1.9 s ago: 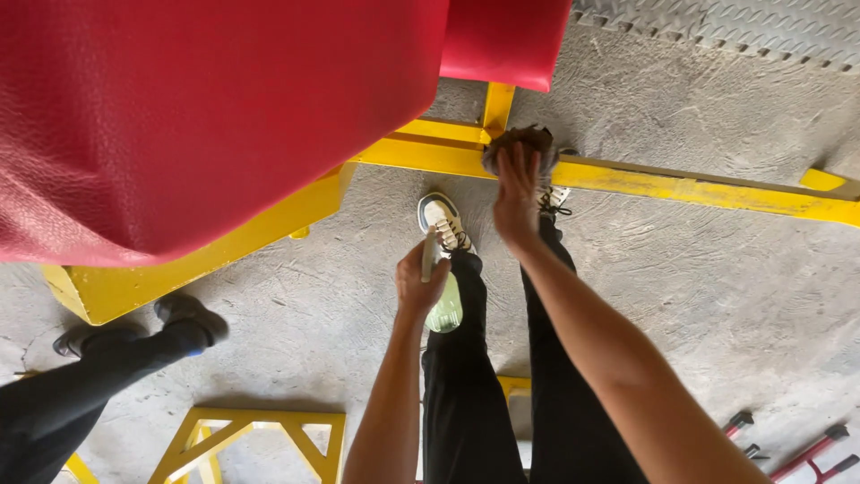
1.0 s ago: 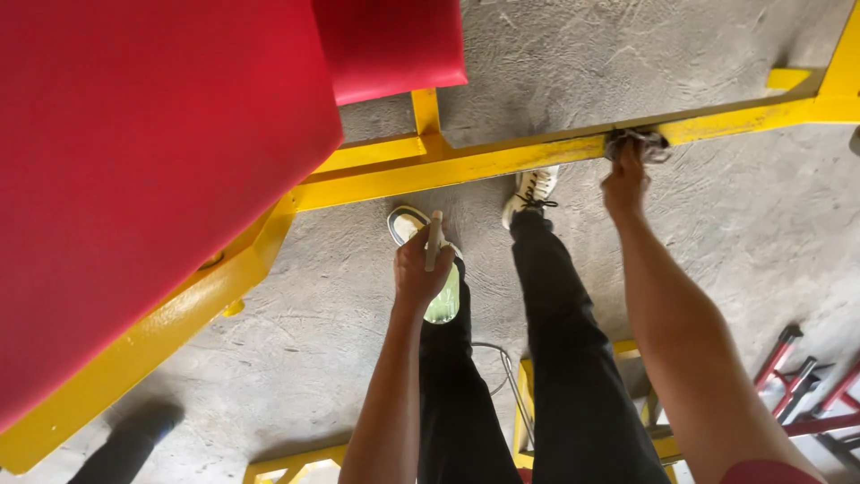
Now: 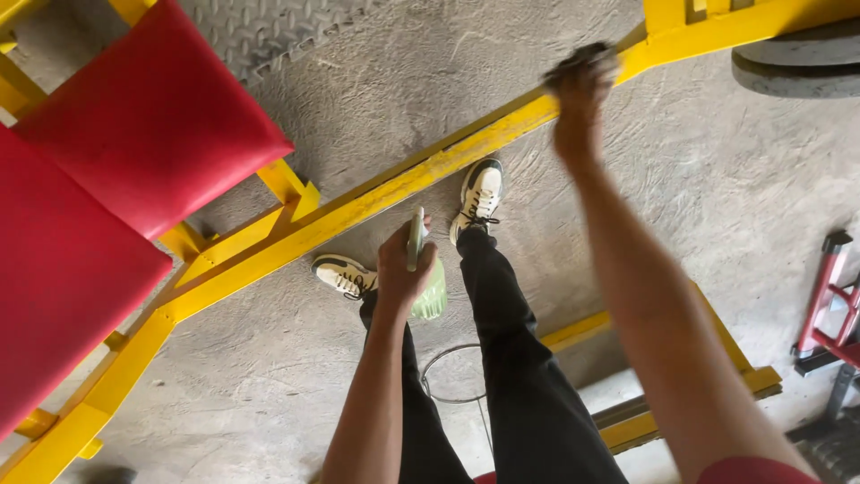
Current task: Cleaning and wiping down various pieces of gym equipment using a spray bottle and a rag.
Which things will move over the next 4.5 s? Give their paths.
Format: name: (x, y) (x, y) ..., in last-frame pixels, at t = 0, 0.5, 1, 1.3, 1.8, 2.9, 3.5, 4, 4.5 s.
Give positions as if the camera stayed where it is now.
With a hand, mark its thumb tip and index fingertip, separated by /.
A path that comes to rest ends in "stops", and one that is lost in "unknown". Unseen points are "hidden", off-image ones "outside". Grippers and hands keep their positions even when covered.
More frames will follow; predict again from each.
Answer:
pale green spray bottle: (425, 280) (445, 261) (541, 211) (615, 148) (722, 66) outside outside outside outside
dark brown rag: (580, 65) (514, 124) (596, 107) (595, 132) (603, 152) outside outside outside hidden
left hand: (427, 245)/(421, 216) (456, 227)/(450, 199) (560, 175)/(552, 147) (647, 87)/(634, 87) (782, 34)/(756, 29) outside outside outside outside
right hand: (579, 109)/(547, 75) (543, 154)/(509, 143) (600, 136)/(574, 127) (609, 154)/(588, 138) (591, 176)/(578, 170) outside outside outside unknown

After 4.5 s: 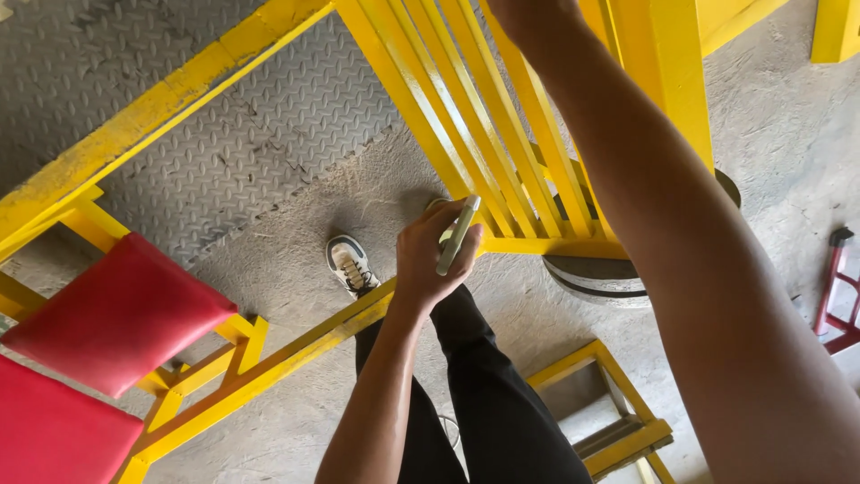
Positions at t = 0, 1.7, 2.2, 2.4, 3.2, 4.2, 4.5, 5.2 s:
pale green spray bottle: (456, 245) (458, 248) (460, 251) (455, 254) (440, 251) (425, 253) (402, 252) (384, 269)
dark brown rag: hidden hidden (570, 213) (548, 202) outside (454, 130) (309, 34) (472, 233)
left hand: (475, 224)/(473, 202) (473, 231)/(475, 212) (477, 237)/(480, 216) (473, 243)/(474, 219) (456, 242)/(458, 218) (443, 245)/(442, 218) (421, 245)/(417, 216) (400, 262)/(398, 236)

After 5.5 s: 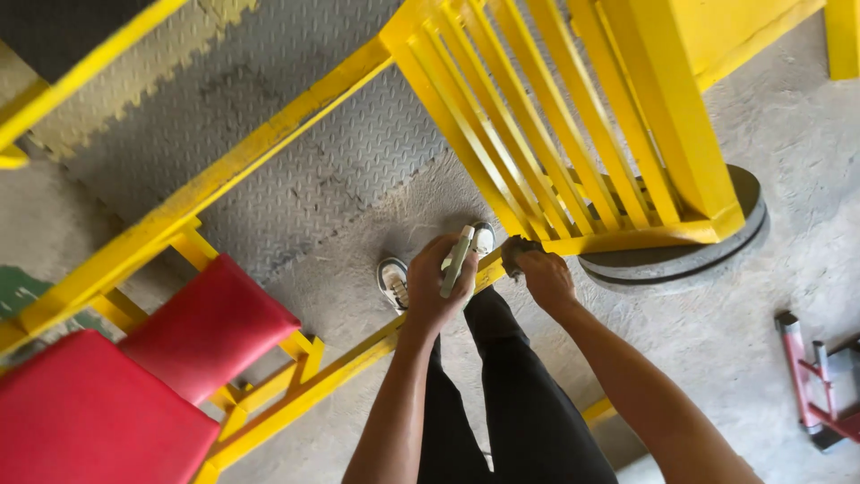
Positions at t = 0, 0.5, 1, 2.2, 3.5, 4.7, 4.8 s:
pale green spray bottle: (457, 263) (515, 354) outside outside hidden hidden hidden
dark brown rag: (519, 254) (558, 323) (690, 390) outside outside hidden hidden
left hand: (471, 252)/(470, 241) (553, 371)/(534, 287) outside/(847, 429) outside unknown
right hand: (528, 269)/(519, 260) (565, 332)/(561, 319) (701, 405)/(698, 387) outside outside unknown

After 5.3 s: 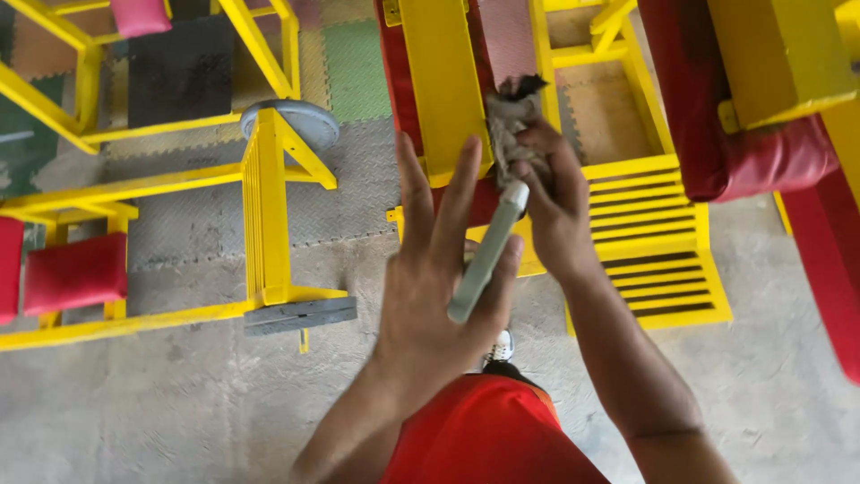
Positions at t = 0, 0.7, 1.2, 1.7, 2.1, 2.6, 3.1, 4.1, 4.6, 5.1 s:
pale green spray bottle: (486, 258) (577, 182) (585, 148) (560, 138) (560, 137) (558, 137) (554, 138) (556, 151) (356, 292) (290, 242)
dark brown rag: (516, 128) (474, 11) outside outside outside outside (498, 18) (559, 98) (604, 159) (531, 172)
left hand: (507, 235)/(462, 146) (610, 119)/(506, 52) (602, 36)/(559, 67) (541, 43)/(512, 45) (537, 49)/(513, 2) (533, 46)/(508, 34) (538, 52)/(514, 10) (560, 70)/(545, 79) (372, 266)/(404, 223) (315, 202)/(326, 191)
right hand: (531, 159)/(536, 129) outside (503, 101)/(493, 95) outside (490, 40)/(474, 22) outside (501, 122)/(490, 111) (583, 76)/(557, 78) (604, 203)/(603, 168) (541, 223)/(538, 171)

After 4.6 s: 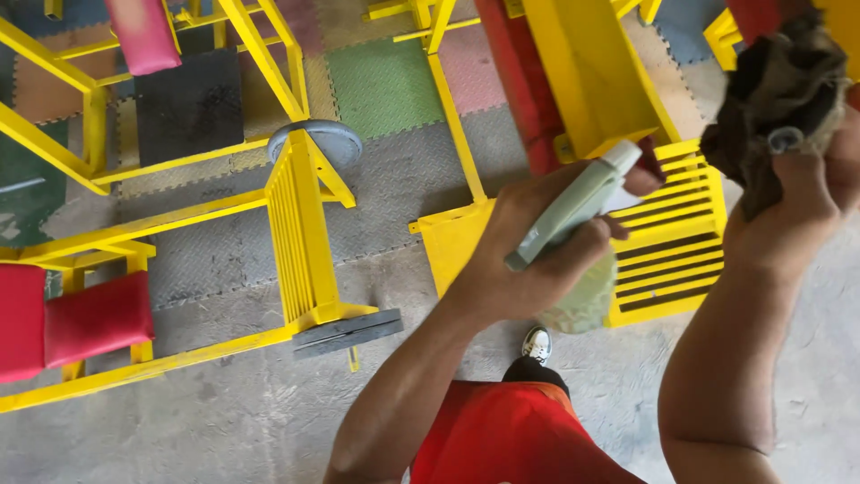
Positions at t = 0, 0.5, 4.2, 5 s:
pale green spray bottle: (578, 255) (437, 232) outside outside
dark brown rag: (775, 110) (709, 130) (521, 89) (559, 133)
left hand: (596, 226)/(637, 178) (464, 190)/(473, 178) outside outside
right hand: (774, 154)/(776, 119) (722, 177)/(723, 125) (512, 125)/(513, 84) (538, 165)/(550, 128)

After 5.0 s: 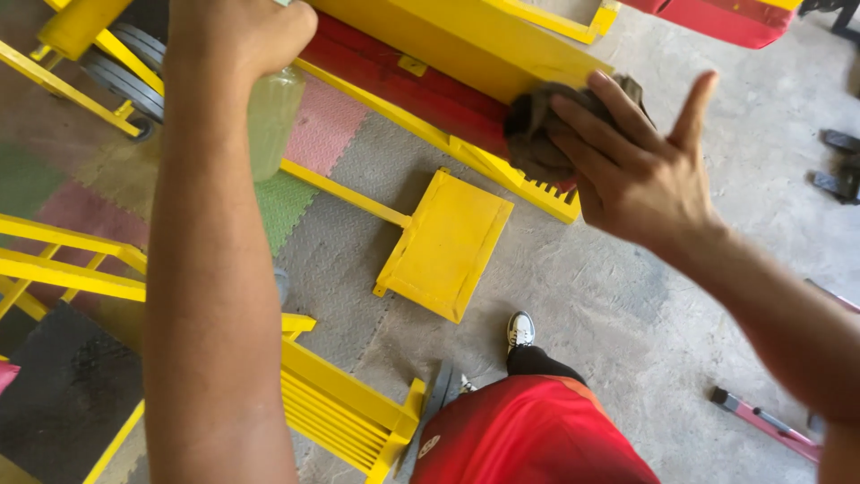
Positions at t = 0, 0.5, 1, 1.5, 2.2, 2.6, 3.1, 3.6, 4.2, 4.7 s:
pale green spray bottle: (273, 110) (575, 132) (625, 129) (615, 139) (675, 136) (732, 73) (650, 46) (619, 25) (615, 17) (613, 12)
dark brown rag: (564, 128) (610, 158) (601, 125) (598, 140) (596, 140) (668, 65) outside outside outside hidden
left hand: (283, 12)/outside (577, 132)/(575, 34) (629, 137)/(608, 61) (616, 148)/(593, 62) (690, 132)/(673, 81) (719, 23)/(706, 13) (627, 17)/(620, 2) outside outside outside
right hand: (566, 162)/(555, 130) (615, 174)/(626, 133) (603, 125)/(601, 101) (596, 149)/(591, 136) (593, 166)/(598, 142) (671, 69)/(677, 48) (705, 1)/outside outside outside outside

